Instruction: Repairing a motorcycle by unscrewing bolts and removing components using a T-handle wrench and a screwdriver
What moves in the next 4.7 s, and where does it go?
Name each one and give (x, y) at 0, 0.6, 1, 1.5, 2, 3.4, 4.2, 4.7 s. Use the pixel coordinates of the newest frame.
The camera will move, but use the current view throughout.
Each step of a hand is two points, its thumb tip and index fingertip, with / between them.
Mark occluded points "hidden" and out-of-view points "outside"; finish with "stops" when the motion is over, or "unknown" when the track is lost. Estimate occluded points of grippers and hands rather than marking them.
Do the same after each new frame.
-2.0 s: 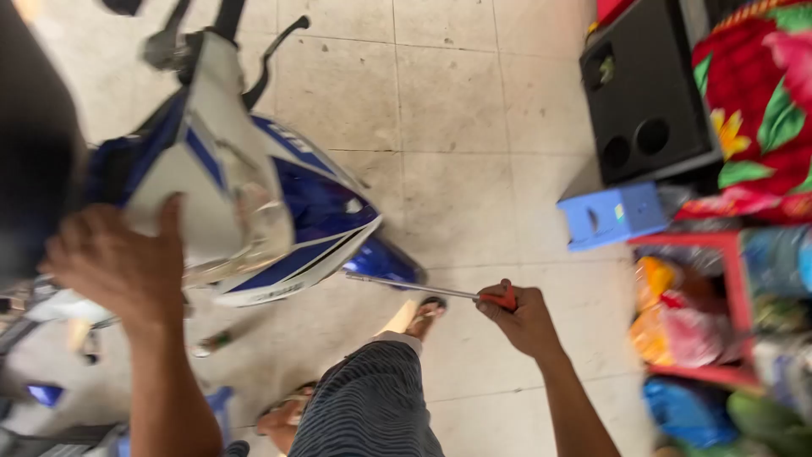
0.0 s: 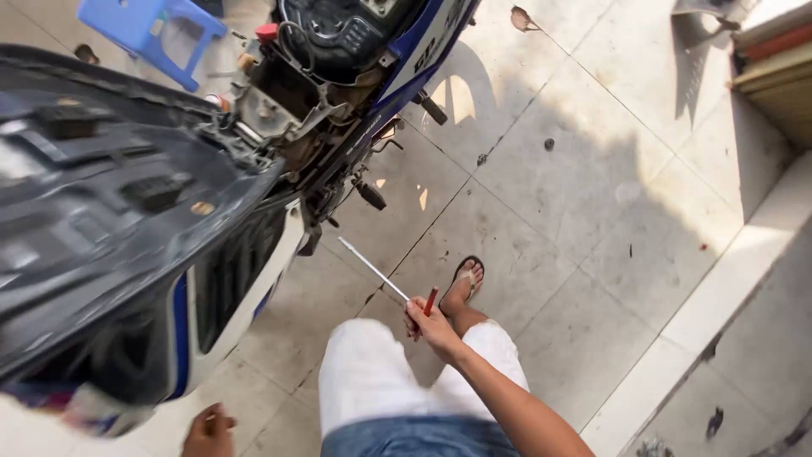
red T-handle socket wrench: (391, 284) (375, 222) (370, 219) (367, 213) (370, 214) (355, 219) stops
left hand: (245, 399)/(238, 393) (358, 208)/(340, 198) (350, 202)/(332, 193) (347, 197)/(334, 185) (362, 194)/(347, 190) (354, 247)/(339, 251) (354, 222)/(345, 218) (352, 222)/(343, 218)
right hand: (406, 304)/(403, 313) (388, 242)/(388, 246) (380, 233)/(381, 236) (378, 226)/(378, 231) (382, 220)/(377, 230) (369, 233)/(363, 233) stops

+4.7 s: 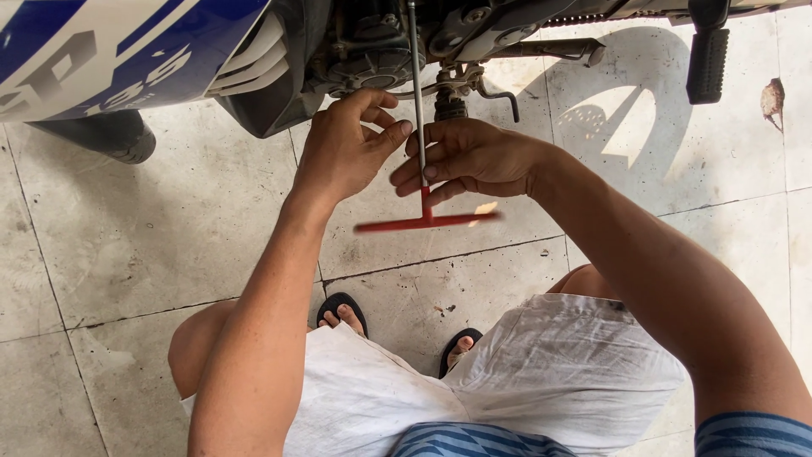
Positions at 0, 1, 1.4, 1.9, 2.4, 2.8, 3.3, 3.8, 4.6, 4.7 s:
red T-handle socket wrench: (419, 121) (423, 147) (417, 171) (431, 150) (408, 140) (433, 139) (431, 139) (422, 128) (423, 123) (421, 117)
left hand: (407, 126)/(392, 107) (422, 124)/(420, 109) (423, 115)/(416, 104) (418, 69)/(424, 67) (405, 65)/(410, 59) (451, 96)/(420, 44) (575, 214)/(529, 212) (378, 167)/(382, 193) (414, 76)/(434, 84) (412, 74)/(433, 81)
right hand: (421, 172)/(410, 158) (416, 196)/(424, 200) (405, 292)/(421, 191) (429, 188)/(418, 160) (406, 181)/(390, 157) (440, 173)/(418, 145) (444, 181)/(419, 161) (433, 236)/(436, 144) (430, 208)/(455, 208) (444, 207)/(441, 208)

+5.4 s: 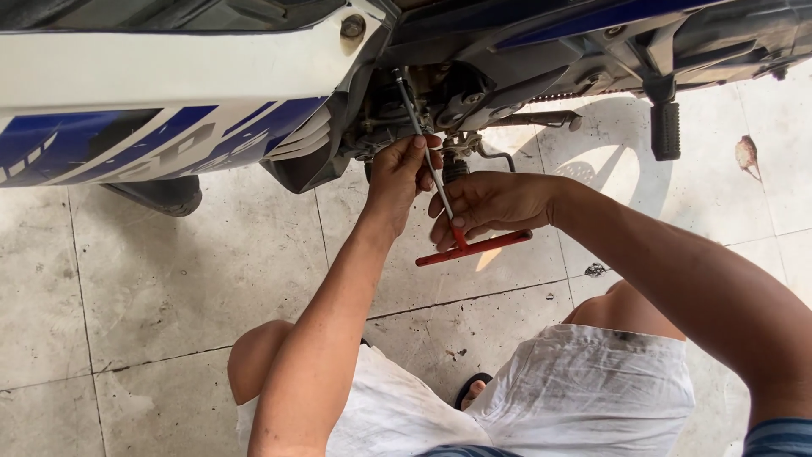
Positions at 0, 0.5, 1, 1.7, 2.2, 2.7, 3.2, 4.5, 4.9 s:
red T-handle socket wrench: (434, 173) (443, 194) (443, 195) (441, 184) (441, 186) (443, 194) stops
left hand: (419, 139)/(436, 141) (437, 154)/(446, 155) (436, 155)/(448, 157) (440, 152)/(449, 155) (441, 155)/(450, 158) (440, 154)/(450, 157) (441, 154)/(448, 160) (468, 229)/(462, 217) (467, 226)/(463, 211)
right hand: (453, 225)/(437, 219) (461, 237)/(436, 225) (458, 246)/(437, 229) (455, 244)/(451, 232) (447, 243)/(443, 237) (466, 239)/(444, 225) (490, 242)/(489, 240) (482, 252)/(448, 242) (477, 248)/(498, 211)

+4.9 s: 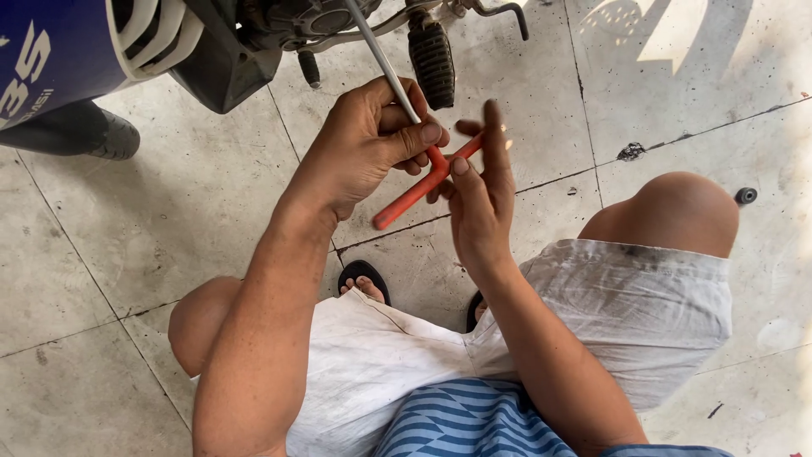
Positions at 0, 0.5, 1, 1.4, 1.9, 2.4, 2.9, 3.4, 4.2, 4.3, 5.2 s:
red T-handle socket wrench: (397, 91) (395, 84) (381, 78) (364, 57) (376, 60) (369, 58) (382, 63) (373, 67) (388, 71) (379, 78) (384, 100)
left hand: (436, 137)/(428, 114) (431, 142)/(429, 120) (425, 121)/(415, 104) (413, 101)/(406, 91) (428, 125)/(426, 116) (436, 144)/(429, 124) (432, 129)/(423, 108) (438, 144)/(433, 128) (436, 139)/(426, 111) (431, 143)/(421, 116) (390, 94)/(399, 88)
right hand: (457, 164)/(487, 104) (372, 248)/(360, 244) (359, 288)/(380, 283) (369, 294)/(388, 275) (433, 171)/(452, 219) (462, 218)/(489, 231) (425, 195)/(441, 210) (433, 175)/(457, 213) (375, 264)/(400, 257) (444, 210)/(467, 218) (405, 261)/(414, 257)

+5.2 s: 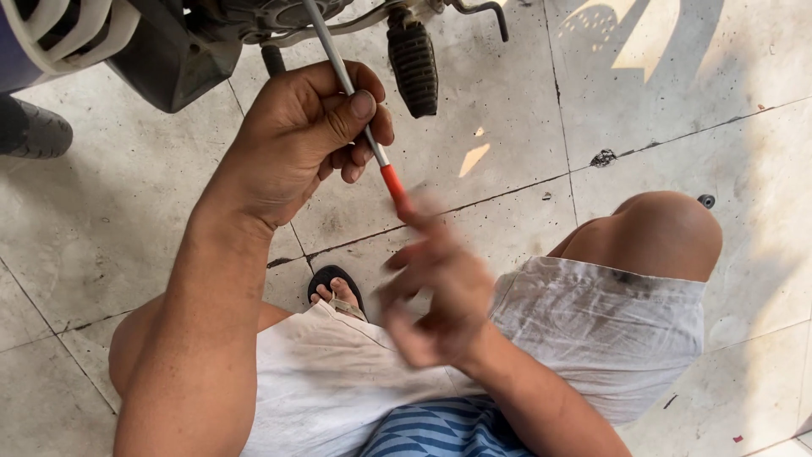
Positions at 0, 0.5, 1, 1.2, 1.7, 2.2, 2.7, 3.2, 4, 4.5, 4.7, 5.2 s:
red T-handle socket wrench: (358, 112) (348, 103) (355, 97) (351, 103) (331, 85) (473, 151) (447, 185) (418, 178) outside hidden hidden hidden
left hand: (366, 105)/(375, 98) (367, 99)/(379, 97) (366, 88)/(383, 93) (364, 89)/(383, 96) (364, 93)/(380, 101) (481, 239)/(484, 236) (370, 56)/(393, 93) (398, 156)/(362, 172) outside unknown
right hand: (384, 291)/(395, 289) (390, 258)/(395, 199) (346, 233)/(352, 227) (380, 238)/(387, 208) (390, 265)/(376, 236) (435, 330)/(458, 210) (472, 254)/(474, 236) (463, 263)/(476, 250) outside unknown

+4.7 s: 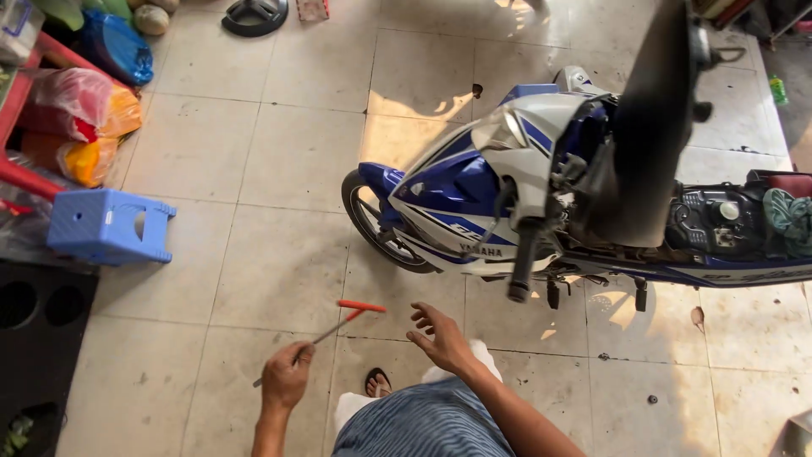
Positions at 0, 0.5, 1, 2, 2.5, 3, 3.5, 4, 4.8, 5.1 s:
red T-handle socket wrench: (321, 338) (249, 198) (265, 46) (548, 107) (492, 166) (466, 201) (471, 207) stops
yellow and red handled screwdriver: hidden (541, 182) (541, 182) (541, 182) (541, 182) (541, 182) (541, 182) (541, 184) (562, 155) (537, 163)
blue plastic stool: (527, 93) (527, 93) (527, 93) (527, 93) (561, 112) (558, 124) stops
left hand: (315, 346)/(316, 346) (230, 194)/(228, 194) (263, 39)/(263, 33) outside (571, 73)/(565, 76) (595, 114)/(592, 118) (602, 164)/(598, 166) (538, 182)/(539, 187) (555, 158)/(556, 160) (543, 153)/(542, 154)
right hand: (411, 335)/(416, 303) (313, 118)/(297, 137) (283, 14)/(272, 24) (540, 88)/(533, 97) (503, 155)/(490, 156) (475, 196)/(472, 199) (499, 189)/(496, 191) (508, 192)/(508, 196) (545, 145)/(559, 148) (524, 155)/(524, 164)

